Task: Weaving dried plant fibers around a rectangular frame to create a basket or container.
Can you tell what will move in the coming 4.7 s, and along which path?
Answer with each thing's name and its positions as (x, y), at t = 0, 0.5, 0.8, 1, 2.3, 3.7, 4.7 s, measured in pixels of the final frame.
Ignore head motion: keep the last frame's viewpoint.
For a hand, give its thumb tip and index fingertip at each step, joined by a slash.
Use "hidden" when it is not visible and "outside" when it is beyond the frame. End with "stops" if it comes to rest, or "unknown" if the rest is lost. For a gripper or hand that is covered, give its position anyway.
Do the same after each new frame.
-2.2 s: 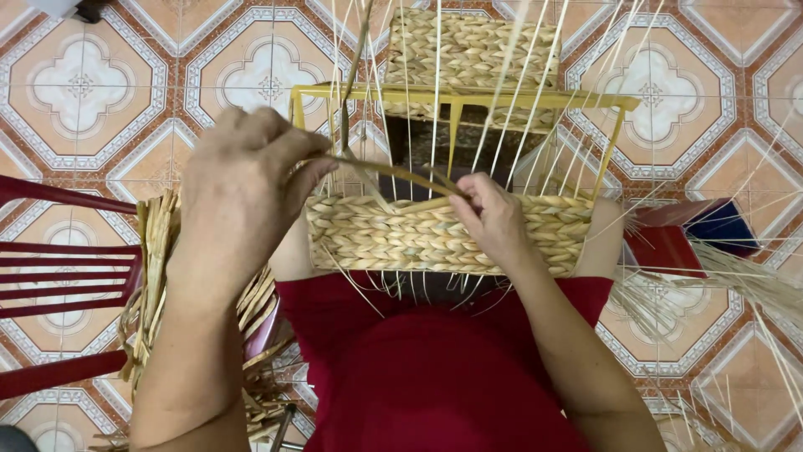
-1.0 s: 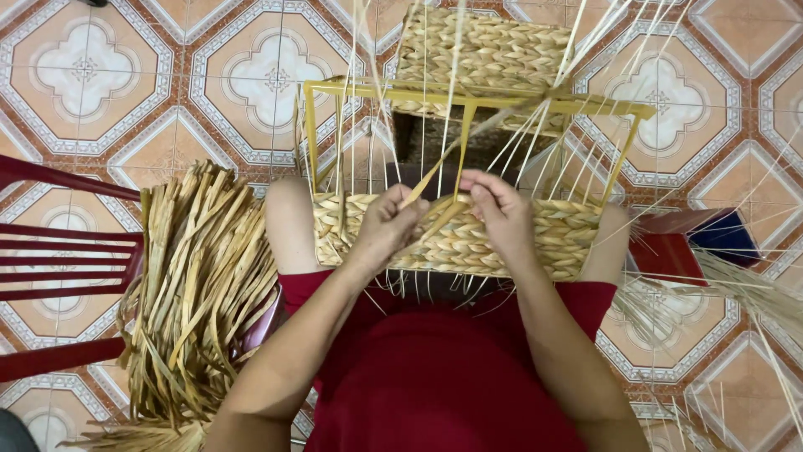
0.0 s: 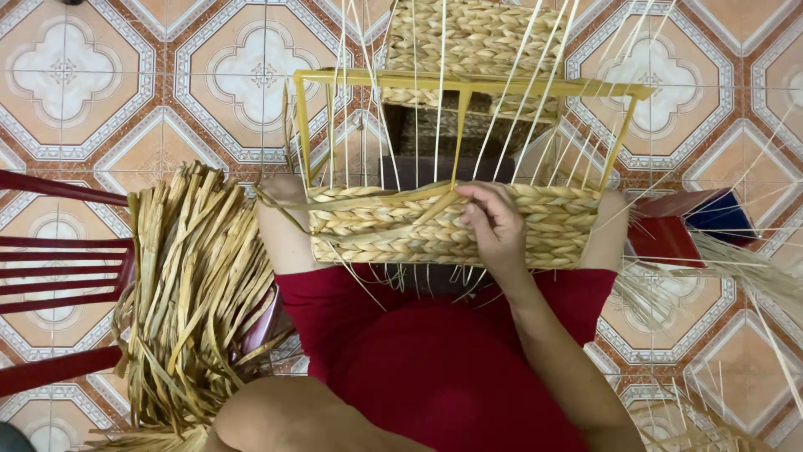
dried fiber strand: (370, 201) (368, 205) (369, 205) (369, 205) (420, 71) (359, 111) (373, 218)
right hand: (469, 203)/(461, 191) (471, 206)/(462, 193) (474, 206)/(465, 193) (473, 206)/(463, 193) (444, 180)/(441, 176) (430, 177)/(431, 170) (420, 176)/(420, 172)

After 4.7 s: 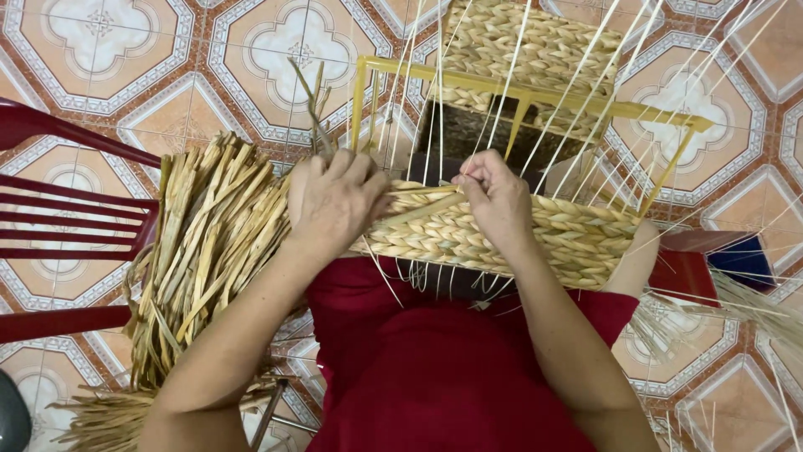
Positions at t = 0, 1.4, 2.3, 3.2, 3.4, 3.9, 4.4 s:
dried fiber strand: (414, 211) (422, 212) (430, 212) (442, 209) (449, 208) (447, 201) (444, 194)
long dried fiber strand: hidden (95, 88) (334, 165) (336, 177) (336, 178) (336, 179) (326, 172)
left hand: (393, 199)/(378, 183) (102, 128)/(110, 116) (435, 184)/(438, 175) (445, 194)/(440, 186) (457, 200)/(450, 186) (455, 194)/(449, 186) (428, 203)/(434, 180)
right hand: (465, 177)/(466, 173) (509, 185)/(500, 178) (463, 206)/(461, 196) (473, 189)/(473, 188) (479, 200)/(480, 199) (462, 192)/(466, 192) (474, 169)/(468, 166)

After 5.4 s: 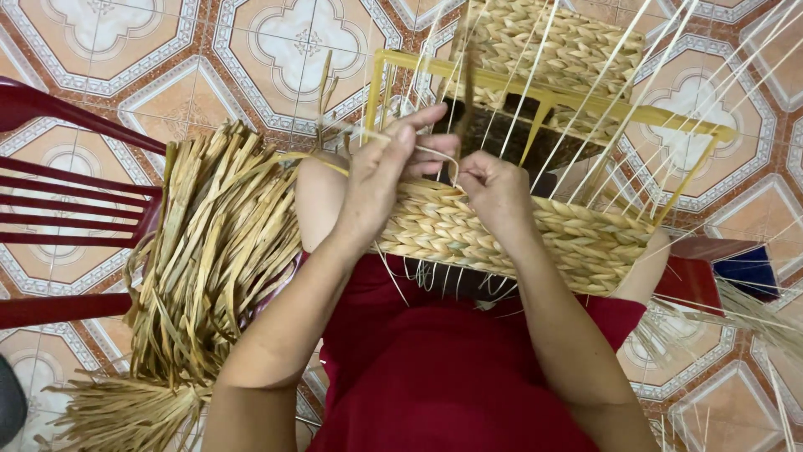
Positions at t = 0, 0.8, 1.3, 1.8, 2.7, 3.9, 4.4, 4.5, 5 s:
dried fiber strand: (467, 100) (416, 196) (400, 188) (331, 179) (348, 129) (417, 194) hidden hidden hidden
long dried fiber strand: (329, 163) (309, 176) (387, 174) (390, 104) (290, 140) (340, 172) (357, 102) (362, 92) (385, 131)
left hand: (407, 131)/(444, 132) (408, 198)/(389, 174) (365, 190)/(362, 191) (423, 185)/(432, 163) (280, 157)/(314, 67) (403, 227)/(408, 168) (409, 176)/(394, 169) (405, 172)/(410, 165) (425, 191)/(430, 178)
right hand: (460, 176)/(459, 177) (454, 175)/(456, 165) (433, 200)/(429, 178) (438, 179)/(442, 172) (433, 180)/(427, 174) (443, 163)/(446, 157) (422, 174)/(423, 171) (426, 175)/(427, 170) (420, 174)/(414, 175)

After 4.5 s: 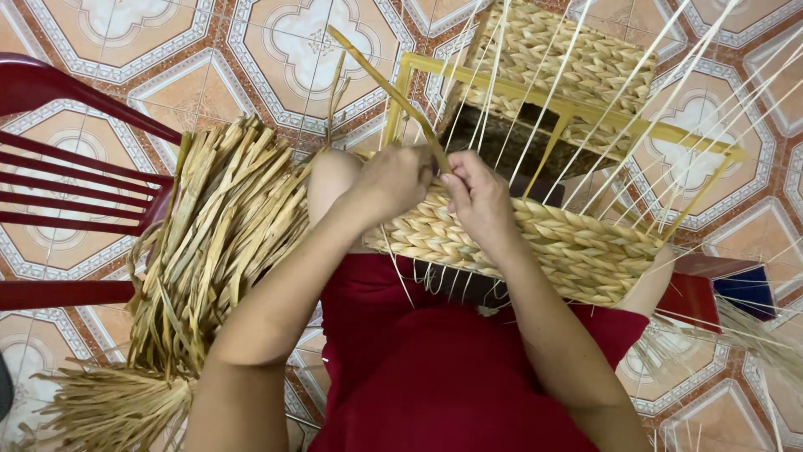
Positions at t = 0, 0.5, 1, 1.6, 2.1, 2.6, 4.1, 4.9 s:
dried fiber strand: hidden hidden (396, 187) (395, 188) (372, 108) (390, 186) (393, 203) (386, 109)
long dried fiber strand: (389, 90) (409, 131) (390, 176) (379, 175) (314, 170) (338, 136) (357, 152) hidden
left hand: (428, 171)/(432, 166) (452, 190)/(457, 178) (376, 170)/(368, 157) (374, 209)/(364, 196) (414, 209)/(406, 199) (385, 107)/(403, 123) (373, 188)/(367, 168) (401, 174)/(381, 161)
right hand: (446, 176)/(447, 171) (440, 175)/(433, 176) (444, 169)/(446, 162) (422, 195)/(418, 168) (426, 171)/(431, 168) (439, 166)/(437, 164) (425, 170)/(426, 165) (413, 167)/(415, 162)

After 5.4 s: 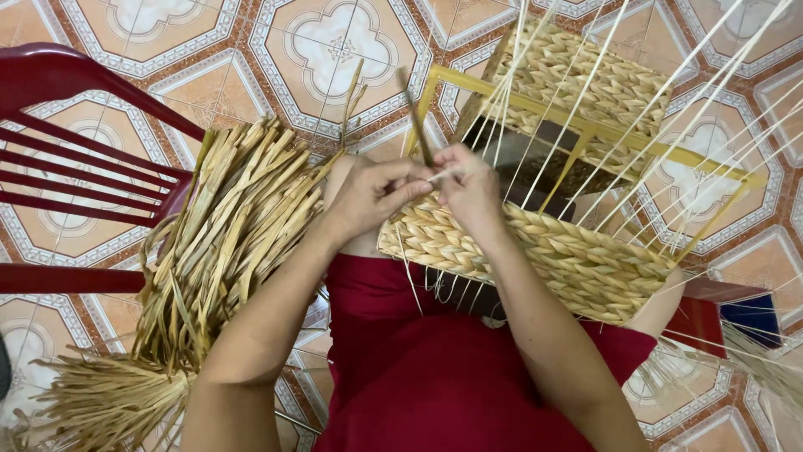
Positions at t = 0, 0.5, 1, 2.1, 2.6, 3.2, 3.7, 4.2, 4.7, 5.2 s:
dried fiber strand: (414, 119) (400, 186) (383, 190) (395, 199) (364, 180) (360, 182) (360, 192) (371, 158) (405, 144) (379, 99)
long dried fiber strand: hidden (390, 176) (381, 180) (449, 97) (386, 156) (345, 155) (354, 142) (512, 65) (483, 75) (465, 66)
left hand: (426, 185)/(429, 173) (387, 180)/(368, 157) (376, 191)/(362, 183) (394, 175)/(376, 160) (373, 141)/(387, 145) (260, 132)/(286, 131) (340, 165)/(342, 139) (387, 160)/(383, 162) (391, 168)/(374, 169) (393, 171)/(405, 170)
right hand: (438, 171)/(432, 166) (432, 166)/(431, 157) (401, 195)/(396, 175) (425, 151)/(433, 145) (420, 166)/(411, 156) (410, 155)/(403, 144) (408, 152)/(409, 150) (433, 153)/(426, 147) (424, 152)/(413, 131) (445, 162)/(421, 162)

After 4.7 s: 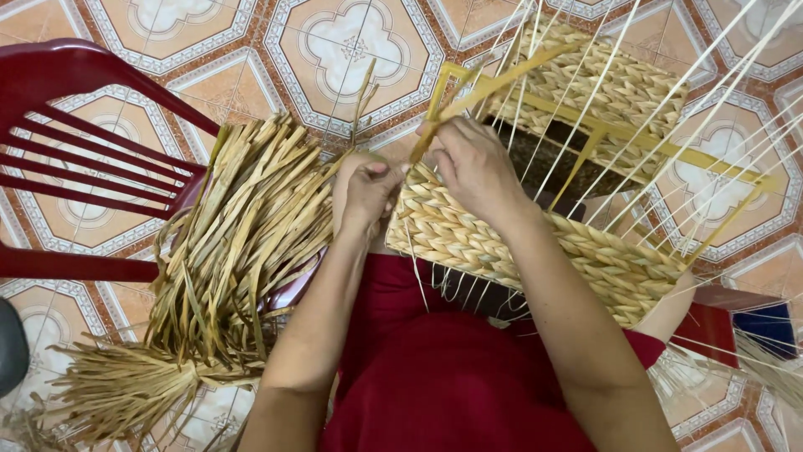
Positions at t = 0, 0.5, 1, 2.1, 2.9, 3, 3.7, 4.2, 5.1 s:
dried fiber strand: (420, 144) (396, 98) (395, 121) (427, 191) (489, 183) (476, 179) (482, 146) (461, 184) (446, 187)
long dried fiber strand: (502, 78) (484, 68) (513, 80) (513, 158) (521, 177) (534, 169) (590, 91) (477, 184) (493, 92)
left hand: (404, 168)/(387, 169) (407, 171)/(418, 170) (411, 172)/(424, 174) (416, 183)/(424, 171) (432, 171)/(433, 161) (432, 170)/(430, 163) (435, 163)/(432, 164) (445, 167)/(439, 171) (440, 170)/(446, 164)
right hand: (440, 153)/(430, 132) (459, 163)/(435, 163) (450, 162)/(431, 162) (417, 221)/(423, 211) (546, 214)/(539, 191) (521, 203)/(508, 184) (503, 177)/(496, 177) (477, 206)/(491, 178) (467, 179)/(464, 160)

